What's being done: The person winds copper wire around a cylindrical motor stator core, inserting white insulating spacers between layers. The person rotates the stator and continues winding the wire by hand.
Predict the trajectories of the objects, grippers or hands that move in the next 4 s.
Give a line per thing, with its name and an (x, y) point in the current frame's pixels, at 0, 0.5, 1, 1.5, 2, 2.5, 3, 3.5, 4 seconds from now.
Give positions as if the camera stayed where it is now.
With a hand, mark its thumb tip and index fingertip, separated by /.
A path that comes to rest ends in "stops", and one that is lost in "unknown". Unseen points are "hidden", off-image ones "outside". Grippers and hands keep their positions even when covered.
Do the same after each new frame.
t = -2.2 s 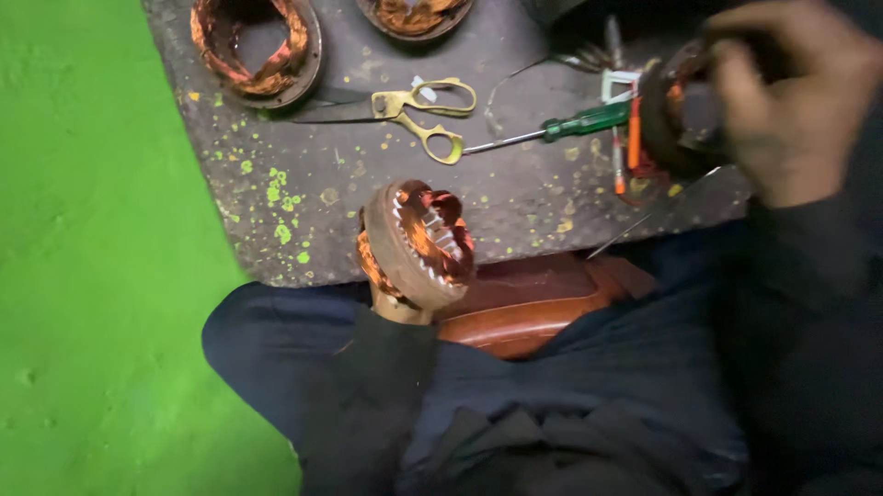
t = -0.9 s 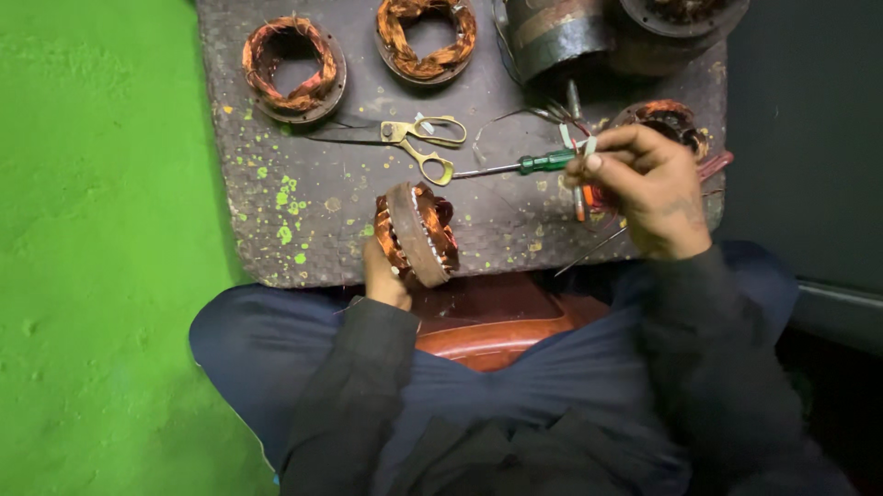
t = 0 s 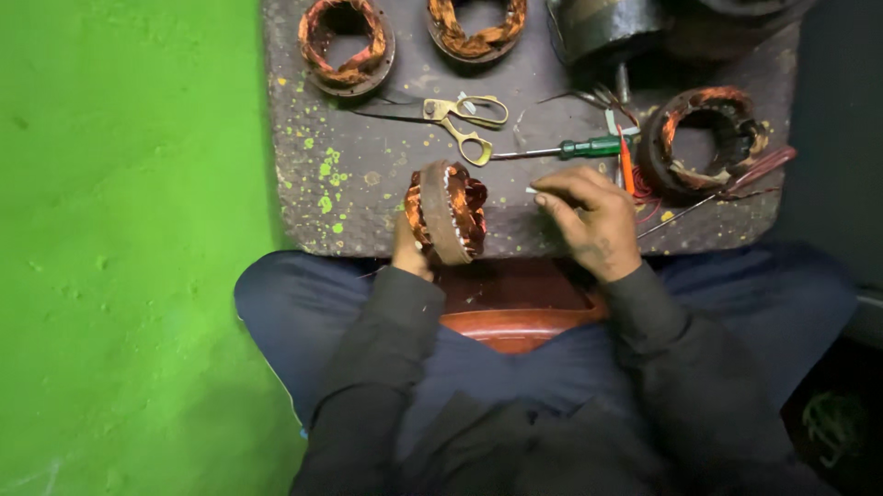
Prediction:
small copper-wound stator with white slot insulation: (446, 212) (433, 220) (433, 226) (432, 228) (433, 230) (432, 233) (439, 231) stops
white insulating paper strip: (533, 190) (465, 217) (466, 211) (516, 195) hidden hidden hidden hidden (568, 172)
left hand: (424, 187)/(446, 177) (437, 194)/(445, 182) (421, 194)/(440, 185) (416, 197)/(440, 188) (428, 203)/(448, 193) (436, 198)/(449, 185) (441, 201)/(450, 189) (430, 219)/(442, 215) (427, 202)/(440, 194)
right hand: (544, 198)/(543, 182) (480, 223)/(475, 211) (483, 224)/(474, 210) (527, 196)/(522, 187) (480, 214)/(474, 163) (476, 219)/(478, 193) (477, 219)/(476, 193) (477, 219)/(479, 202) (546, 191)/(543, 167)

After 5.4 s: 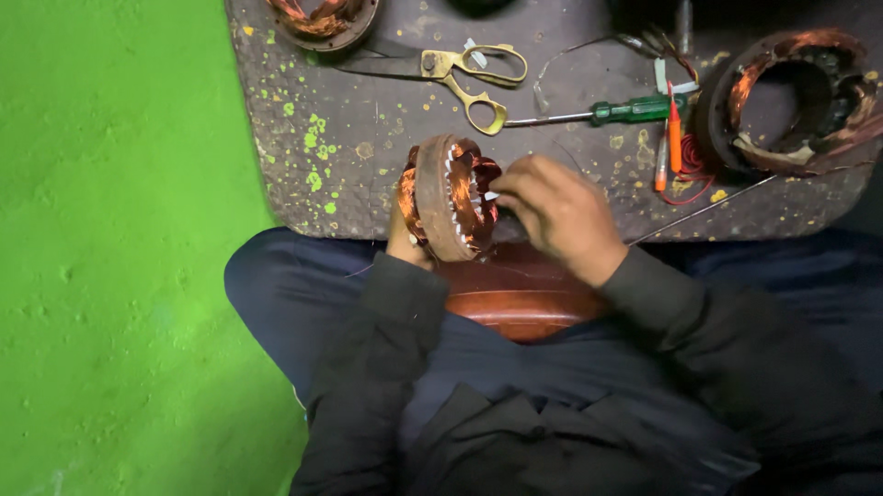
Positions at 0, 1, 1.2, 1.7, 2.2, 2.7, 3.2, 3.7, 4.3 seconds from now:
small copper-wound stator with white slot insulation: (447, 197) (448, 198) (443, 197) (441, 192) (468, 202) (518, 266) stops
white insulating paper strip: (491, 196) (491, 239) (481, 273) (509, 221) (478, 289) (486, 280) (606, 191) (619, 239) (627, 294)
left hand: (430, 172)/(447, 159) (412, 185)/(436, 172) (431, 169)/(445, 158) (423, 164)/(440, 151) (433, 197)/(427, 156) (513, 433)/(502, 385) (592, 219)/(593, 172) (600, 251)/(599, 236) (608, 304)/(598, 303)
right hand: (505, 199)/(498, 184) (502, 236)/(498, 234) (491, 256)/(487, 259) (525, 213)/(513, 212) (483, 276)/(479, 277) (494, 270)/(490, 273) (623, 186)/(613, 182) (637, 243)/(633, 221) (621, 294)/(636, 279)

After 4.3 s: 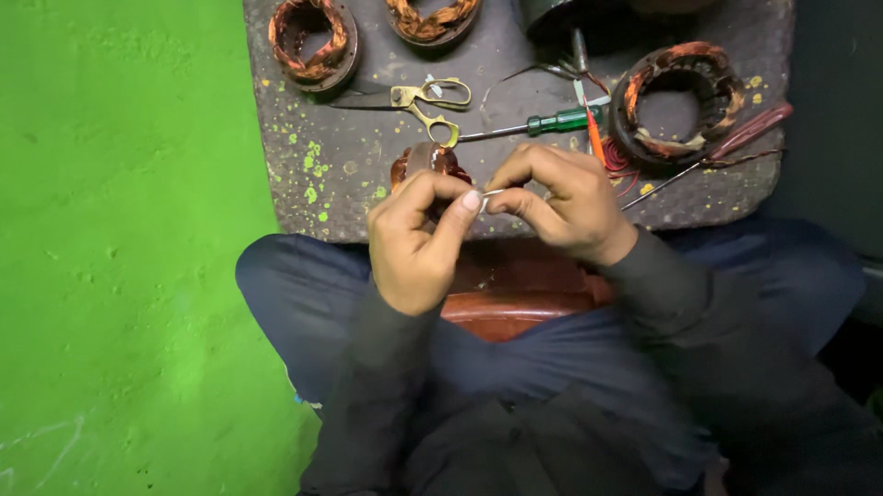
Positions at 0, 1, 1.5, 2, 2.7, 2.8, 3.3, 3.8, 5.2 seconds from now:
small copper-wound stator with white slot insulation: (430, 176) (430, 176) (430, 176) (430, 176) (430, 176) (430, 176) (430, 176) (430, 176) (414, 190)
white insulating paper strip: (490, 194) (484, 218) (478, 208) hidden hidden hidden hidden (462, 167) (440, 198)
left hand: (470, 194)/(469, 200) (472, 208)/(473, 204) (473, 207)/(471, 177) (463, 201)/(454, 176) (461, 200)/(464, 163) (468, 205)/(470, 159) (452, 180)/(455, 146) (452, 177)/(447, 132) (415, 185)/(402, 153)
right hand: (491, 199)/(499, 188) (490, 229)/(498, 218) (498, 206)/(488, 201) (488, 215)/(477, 197) (484, 205)/(479, 195) (489, 201)/(481, 190) (482, 190)/(467, 175) (483, 181)/(483, 166) (452, 204)/(448, 191)

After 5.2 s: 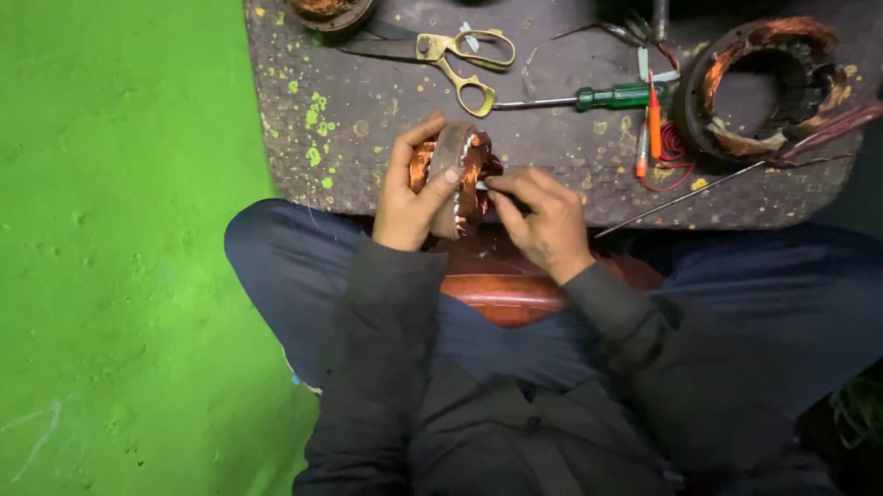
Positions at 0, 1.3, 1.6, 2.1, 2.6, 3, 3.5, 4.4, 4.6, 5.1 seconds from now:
white insulating paper strip: (483, 186) hidden hidden hidden hidden hidden hidden hidden hidden (475, 166)
left hand: (456, 172)/(440, 124) (454, 173)/(441, 125) (454, 172)/(441, 126) (450, 171)/(433, 124) (452, 175)/(433, 126) (451, 176)/(432, 128) (452, 176)/(433, 125) (457, 176)/(437, 126) (451, 173)/(433, 123) (435, 158)/(419, 117)

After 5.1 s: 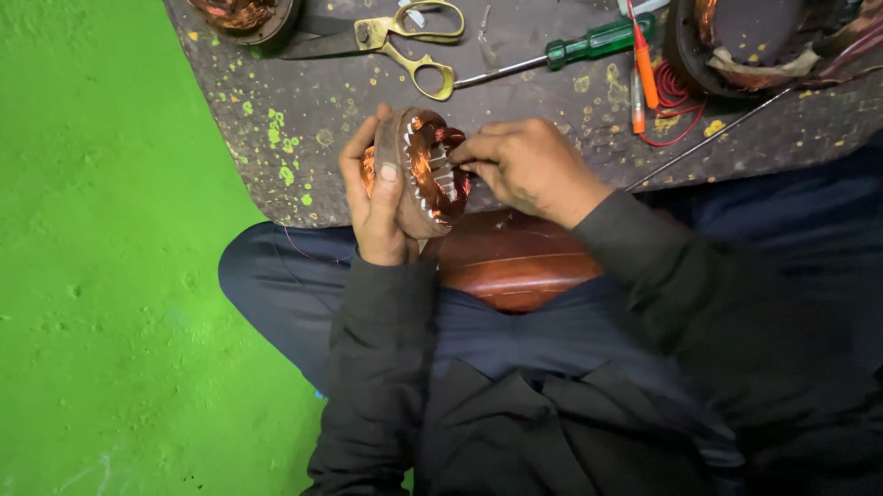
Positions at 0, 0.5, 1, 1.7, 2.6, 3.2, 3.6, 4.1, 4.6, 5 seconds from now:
small copper-wound stator with white slot insulation: (417, 171) (420, 173) (424, 171) (424, 159) (433, 170) (427, 157) (426, 167) (427, 167) (427, 171) (431, 155)
white insulating paper strip: (444, 160) (448, 160) (461, 158) (462, 139) hidden hidden (462, 160) (462, 163) stops
left hand: (390, 167)/(372, 119) (398, 173)/(378, 122) (411, 180)/(384, 122) (433, 173)/(376, 116) (431, 179)/(394, 135) (422, 165)/(394, 103) (415, 175)/(391, 113) (422, 177)/(428, 179) (424, 174)/(431, 173) (444, 148)/(381, 98)
right hand: (474, 168)/(456, 155) (475, 177)/(466, 162) (504, 164)/(483, 135) (506, 150)/(498, 129) (485, 173)/(472, 152) (476, 167)/(484, 160) (475, 170)/(474, 148) (472, 151)/(451, 107) (474, 155)/(456, 108) (481, 181)/(471, 159)

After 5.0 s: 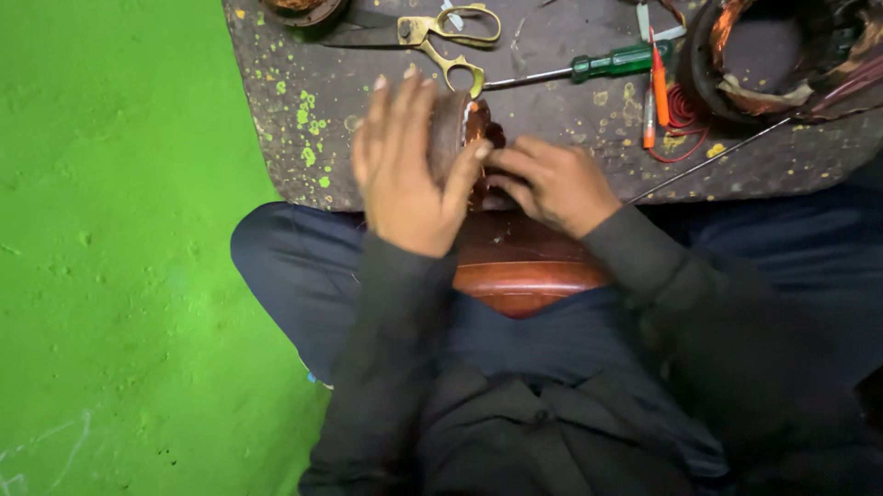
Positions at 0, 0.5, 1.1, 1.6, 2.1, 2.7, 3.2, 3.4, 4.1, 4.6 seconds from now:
small copper-wound stator with white slot insulation: (458, 149) (451, 152) (444, 148) (440, 140) (442, 138) (440, 147) (442, 156) (442, 160) (432, 145) (433, 156)
left hand: (477, 140)/(424, 87) (447, 139)/(434, 93) (439, 138)/(427, 92) (436, 140)/(427, 92) (452, 145)/(443, 94) (437, 143)/(435, 98) (449, 144)/(445, 98) (442, 150)/(443, 105) (412, 128)/(420, 83) (419, 137)/(419, 91)
right hand: (498, 182)/(492, 159) (490, 174)/(488, 156) (484, 168)/(487, 153) (481, 170)/(489, 158) (489, 172)/(492, 139) (486, 182)/(479, 163) (478, 179)/(487, 160) (486, 179)/(496, 161) (465, 172)/(467, 158) (478, 175)/(478, 157)

